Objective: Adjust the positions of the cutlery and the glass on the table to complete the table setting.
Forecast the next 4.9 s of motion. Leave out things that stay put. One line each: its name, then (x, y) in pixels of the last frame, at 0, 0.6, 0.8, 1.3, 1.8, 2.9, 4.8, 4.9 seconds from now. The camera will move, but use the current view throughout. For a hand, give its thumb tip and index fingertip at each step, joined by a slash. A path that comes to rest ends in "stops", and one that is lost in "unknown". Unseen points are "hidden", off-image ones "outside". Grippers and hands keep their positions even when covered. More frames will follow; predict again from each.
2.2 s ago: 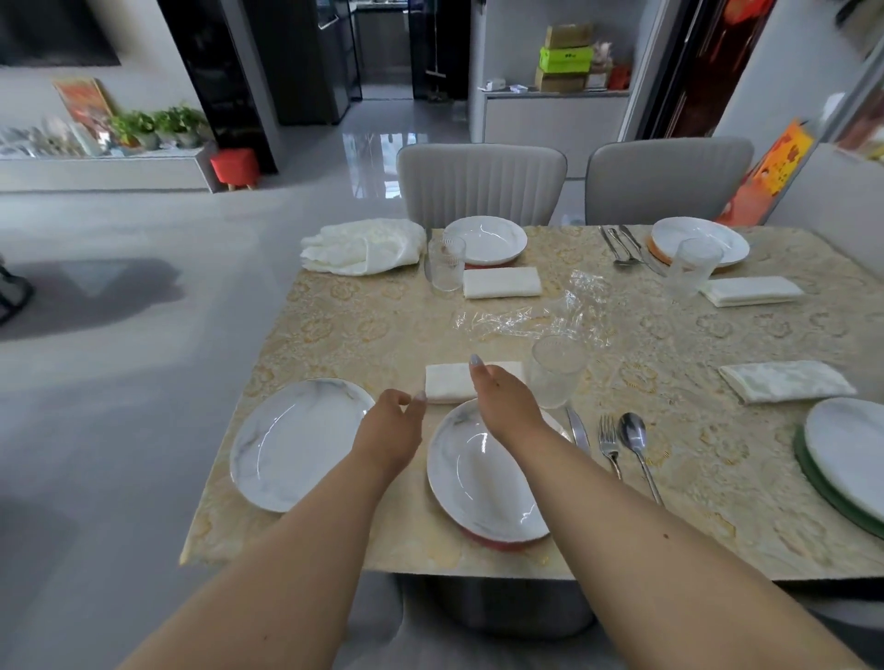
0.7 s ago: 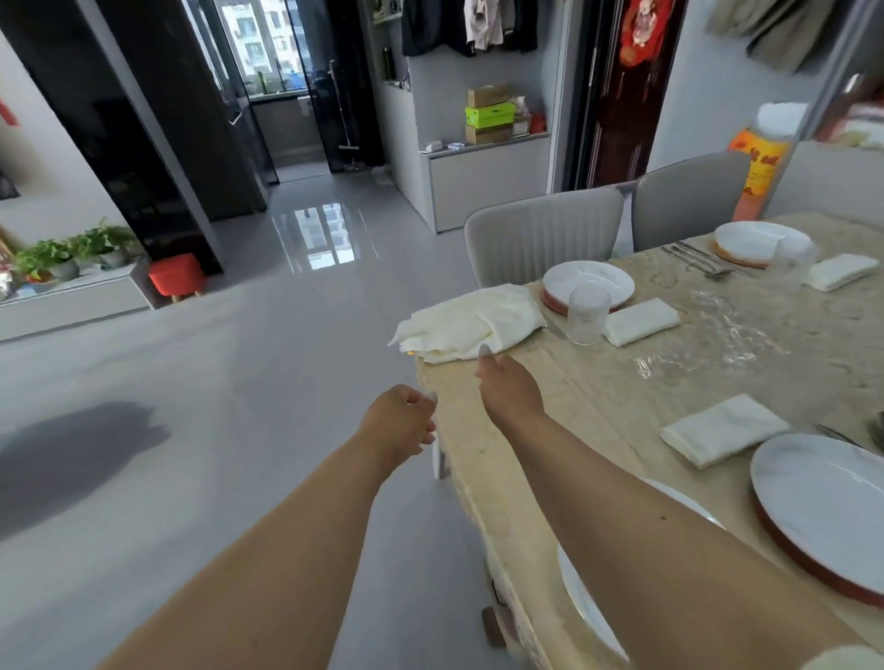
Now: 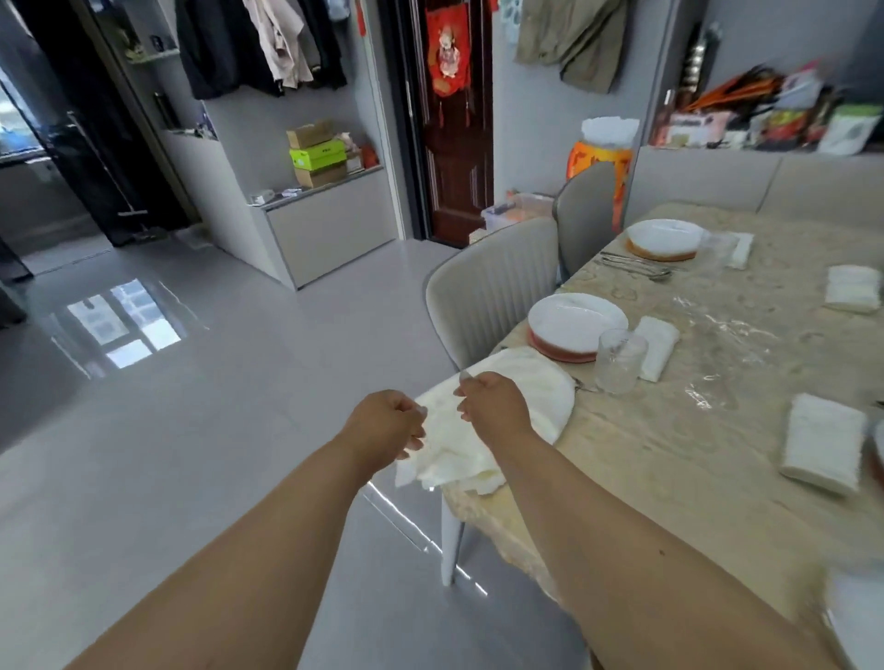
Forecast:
pile of white cloth napkins: (483, 421) (468, 431) (481, 437) (487, 449) (595, 520) (611, 518) stops
white marbled plate with pink underplate: (577, 325) (577, 325) (577, 325) (577, 325) (577, 325) (561, 313) (568, 333) (567, 328)
left hand: (419, 409)/(421, 419) (462, 364)/(449, 346) (488, 382)/(473, 356) (517, 399)/(528, 405) (558, 395)/(559, 392) (531, 254)/(526, 247) (591, 313)/(588, 321) (591, 310)/(588, 318)
right hand: (462, 377)/(455, 400) (524, 354)/(534, 374) (541, 366)/(558, 388) (542, 373)/(531, 390) (641, 457)/(681, 450) (558, 305)/(563, 330) (551, 350)/(554, 366) (550, 345)/(554, 360)

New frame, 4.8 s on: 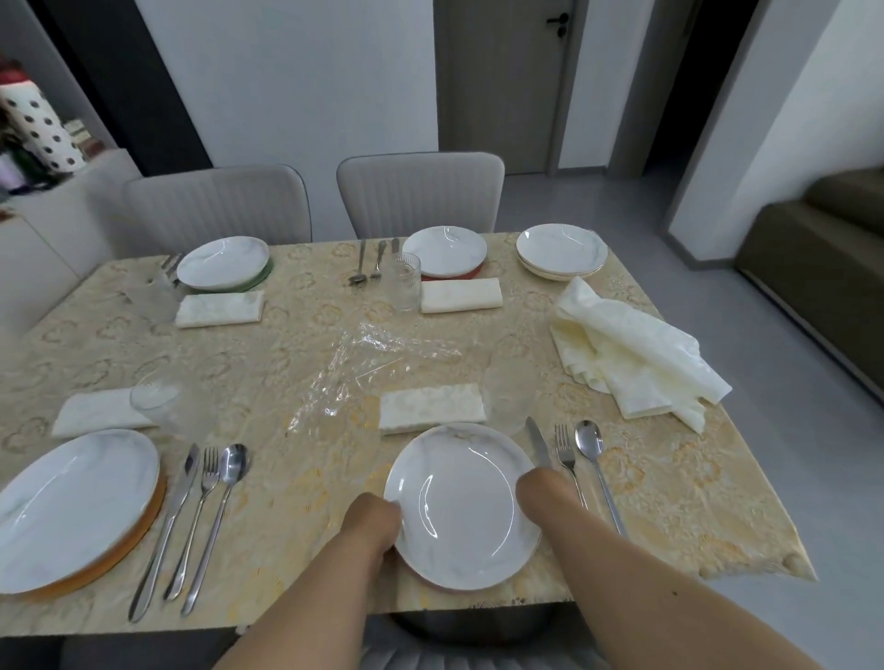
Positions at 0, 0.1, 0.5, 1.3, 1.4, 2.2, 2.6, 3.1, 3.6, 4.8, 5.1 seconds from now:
steel table knife: (539, 445) (539, 445) (539, 445) (539, 445) (539, 445) (539, 445) (539, 445) (539, 445) (548, 480) (555, 489) (556, 489)
steel fork: (569, 460) (569, 460) (569, 460) (569, 460) (569, 460) (569, 460) (569, 460) (569, 460) (574, 483) (585, 492) (582, 486)
left hand: (390, 506)/(388, 517) (386, 506)/(387, 518) (384, 507)/(390, 523) (380, 435)/(364, 452) (391, 423)/(373, 441) (400, 421)/(376, 430) (399, 421)/(382, 438) (479, 416)/(482, 412) (573, 550)/(563, 500) (573, 533)/(569, 473) (577, 540)/(571, 465)
right hand: (533, 485)/(528, 489) (530, 490)/(523, 491) (539, 499)/(530, 508) (526, 397)/(562, 384) (509, 395)/(550, 368) (494, 407)/(528, 366) (494, 410)/(530, 366) (605, 447)/(600, 452) (569, 487)/(592, 499) (573, 486)/(595, 504) (602, 470)/(618, 482)

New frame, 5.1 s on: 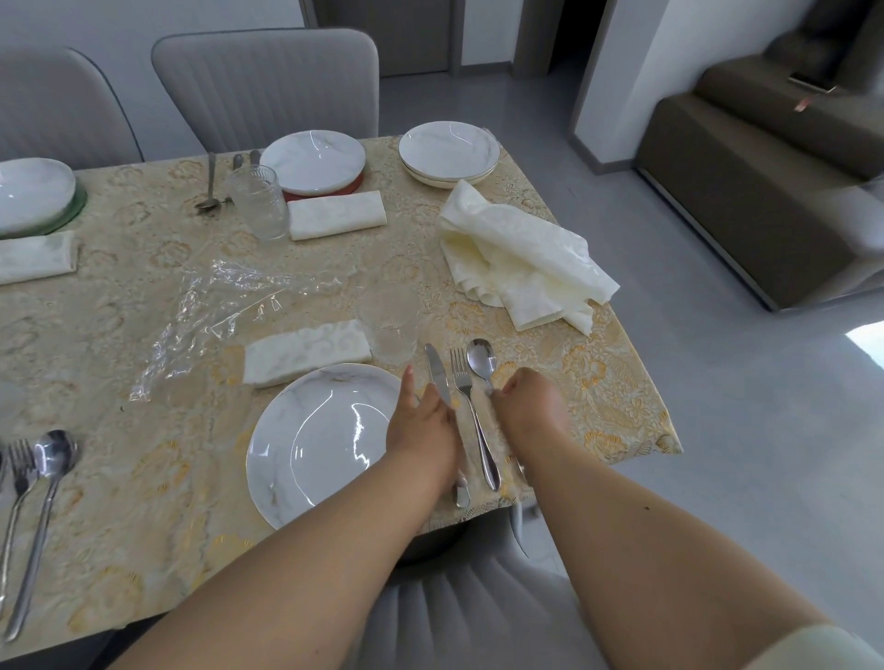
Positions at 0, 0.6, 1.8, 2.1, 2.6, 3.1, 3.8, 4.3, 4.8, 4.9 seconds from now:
steel table knife: (449, 414) (449, 414) (448, 412) (449, 412) (424, 394) (424, 394) (424, 394) hidden hidden hidden
steel spoon: (489, 384) (492, 385) (496, 381) (497, 383) (427, 473) (427, 473) hidden hidden hidden hidden
left hand: (468, 463)/(460, 389) (469, 472)/(448, 397) (459, 455)/(449, 394) (463, 460)/(452, 394) (404, 367)/(390, 366) outside outside outside outside outside
right hand: (493, 387)/(509, 397) (520, 409)/(520, 419) (516, 405)/(523, 417) (515, 404)/(522, 415) (433, 288)/(434, 310) (75, 346)/(99, 382) outside outside outside outside

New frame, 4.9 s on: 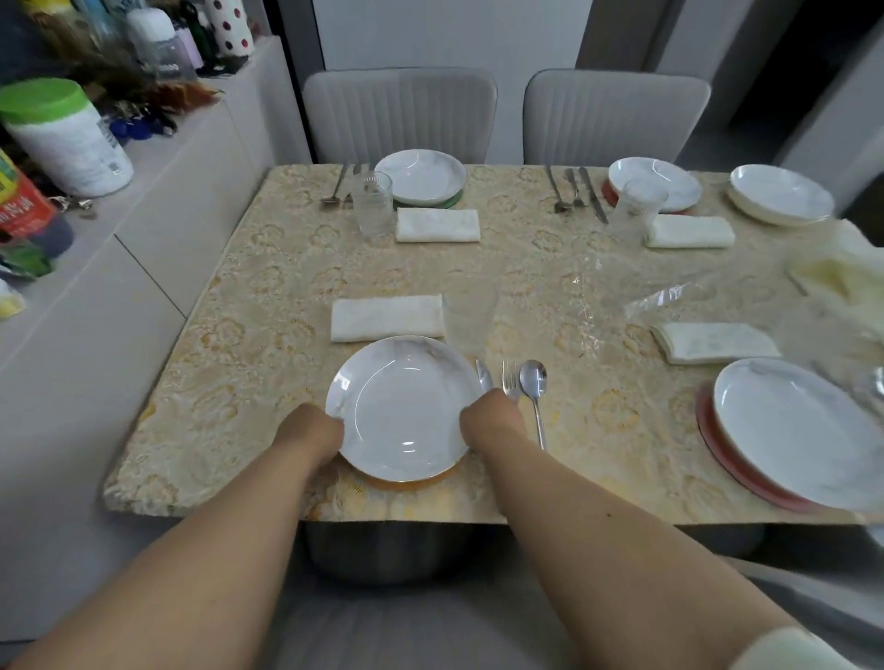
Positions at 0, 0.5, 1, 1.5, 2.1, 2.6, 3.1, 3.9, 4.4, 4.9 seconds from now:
white marbled plate with orange underplate: (405, 409) (402, 412) (399, 423) (400, 424) (394, 423) (399, 416) stops
steel table knife: (485, 378) (485, 378) (485, 378) (485, 378) (485, 378) (485, 378) (485, 378) (485, 378) (485, 378) (499, 408)
steel spoon: (535, 398) (535, 398) (535, 398) (535, 398) (535, 398) (535, 398) (535, 398) (535, 398) (535, 398) (539, 419)
left hand: (334, 417)/(332, 432) (331, 429)/(337, 435) (318, 415)/(311, 416) (312, 403)/(318, 416) (308, 385)/(315, 397) (348, 320)/(341, 345) (353, 323)/(340, 335) (347, 334)/(327, 342) (384, 303)/(374, 301) (487, 442)/(472, 445)
right hand: (480, 415)/(478, 413) (482, 434)/(480, 443) (481, 418)/(481, 414) (489, 423)/(486, 417) (489, 396)/(492, 390) (471, 341)/(507, 316) (450, 334)/(492, 294) (450, 332)/(490, 298) (533, 351)/(543, 352) (535, 419)/(555, 425)

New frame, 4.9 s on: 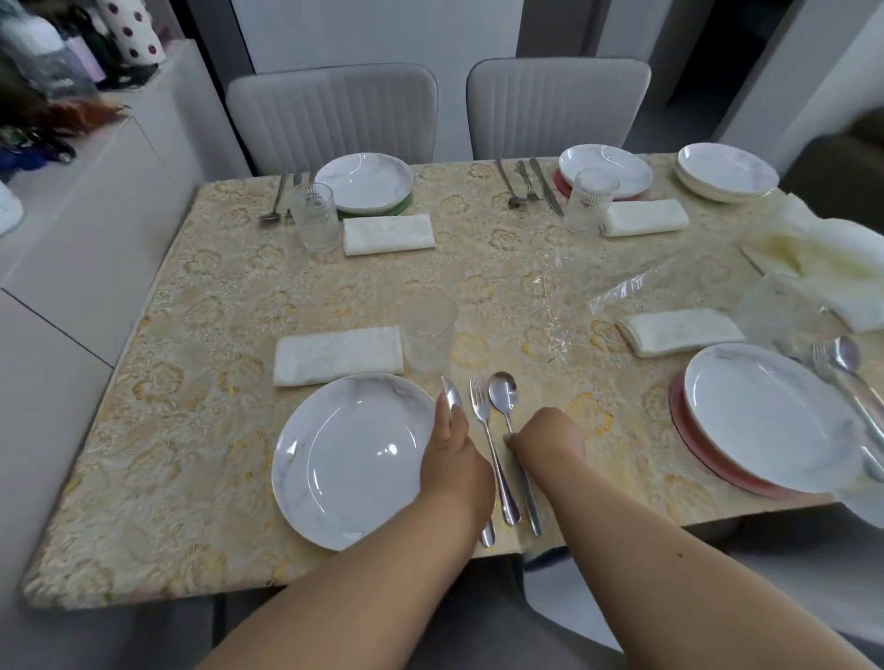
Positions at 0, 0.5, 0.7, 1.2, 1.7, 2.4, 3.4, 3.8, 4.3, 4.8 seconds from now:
steel table knife: (463, 449) (477, 455) (477, 456) (475, 463) (476, 462) (477, 462) (476, 459) (476, 459) (481, 501) (481, 501)
steel fork: (493, 445) (493, 445) (506, 450) (505, 453) (503, 454) (506, 455) (509, 463) stops
steel spoon: (512, 435) (522, 433) (516, 397) (516, 397) (516, 397) (516, 397) (520, 436) stops
left hand: (460, 466)/(446, 469) (465, 477)/(474, 415) (467, 466)/(474, 414) (478, 481)/(466, 419) (490, 488)/(465, 414) (494, 494)/(466, 432) (499, 493)/(469, 426) (498, 492)/(468, 426) (526, 377)/(497, 356) (559, 302)/(532, 296)
right hand: (509, 434)/(530, 438) (517, 428)/(536, 430) (493, 433)/(508, 444) (495, 445)/(509, 449) (493, 445)/(507, 451) (508, 449)/(519, 452) (523, 438)/(535, 446) (534, 445)/(539, 449) (575, 361)/(588, 387) (646, 299)/(657, 312)

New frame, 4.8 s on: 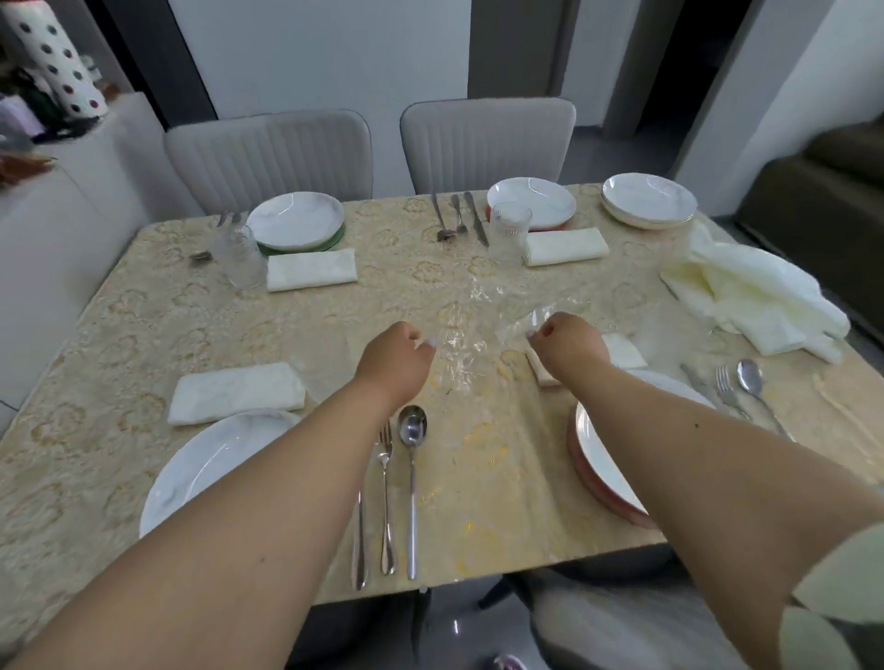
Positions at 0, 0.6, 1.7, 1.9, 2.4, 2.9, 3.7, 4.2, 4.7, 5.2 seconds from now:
clear plastic wrappers: (486, 326) (482, 319) (410, 350) (413, 336) (416, 351) (424, 344) (424, 345) (424, 333) (456, 353) (544, 331)
left hand: (432, 336)/(416, 330) (452, 337)/(436, 335) (400, 329)/(403, 328) (402, 329)/(406, 326) (410, 354)/(417, 347) (418, 351)/(423, 343) (418, 340)/(414, 338) (402, 313)/(407, 323) (461, 344)/(467, 337) (545, 317)/(549, 314)
right hand: (532, 329)/(545, 341) (521, 320)/(510, 326) (485, 325)/(496, 336) (459, 298)/(457, 307) (450, 310)/(469, 330) (450, 305)/(448, 319) (499, 298)/(511, 290) (410, 291)/(430, 289) (528, 319)/(511, 313) (654, 278)/(641, 266)

